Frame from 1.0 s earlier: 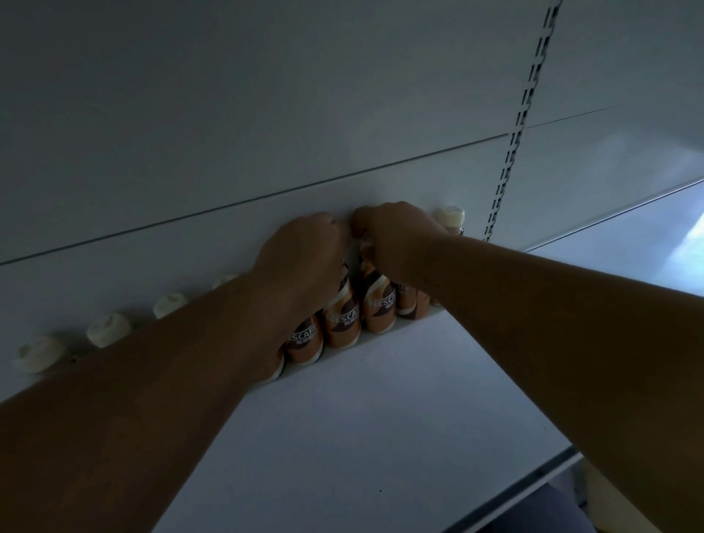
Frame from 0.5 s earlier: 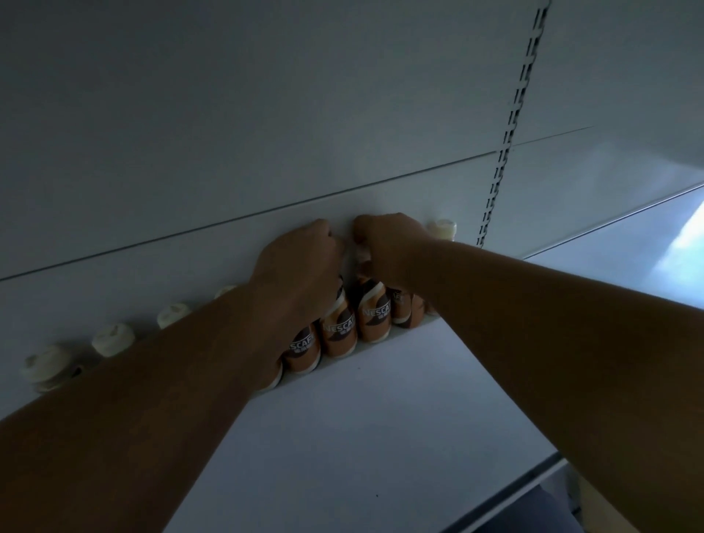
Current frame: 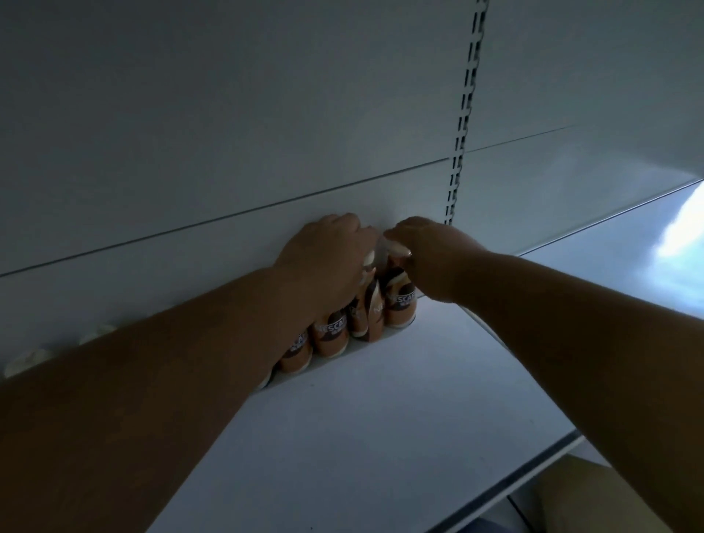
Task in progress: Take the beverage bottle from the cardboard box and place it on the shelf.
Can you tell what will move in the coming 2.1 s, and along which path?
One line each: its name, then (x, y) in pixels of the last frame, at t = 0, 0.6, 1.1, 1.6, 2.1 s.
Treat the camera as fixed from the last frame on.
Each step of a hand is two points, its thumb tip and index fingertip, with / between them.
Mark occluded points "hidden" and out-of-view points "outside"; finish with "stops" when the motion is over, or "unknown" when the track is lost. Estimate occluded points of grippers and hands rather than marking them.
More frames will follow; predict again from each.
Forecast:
left hand: (362, 262)/(374, 233) (380, 264)/(376, 244) (374, 259)/(370, 238) (372, 261)/(367, 239) (364, 279)/(363, 238)
right hand: (400, 255)/(379, 227) (390, 255)/(391, 230) (390, 246)/(384, 228) (386, 244)/(385, 226) (392, 257)/(394, 220)

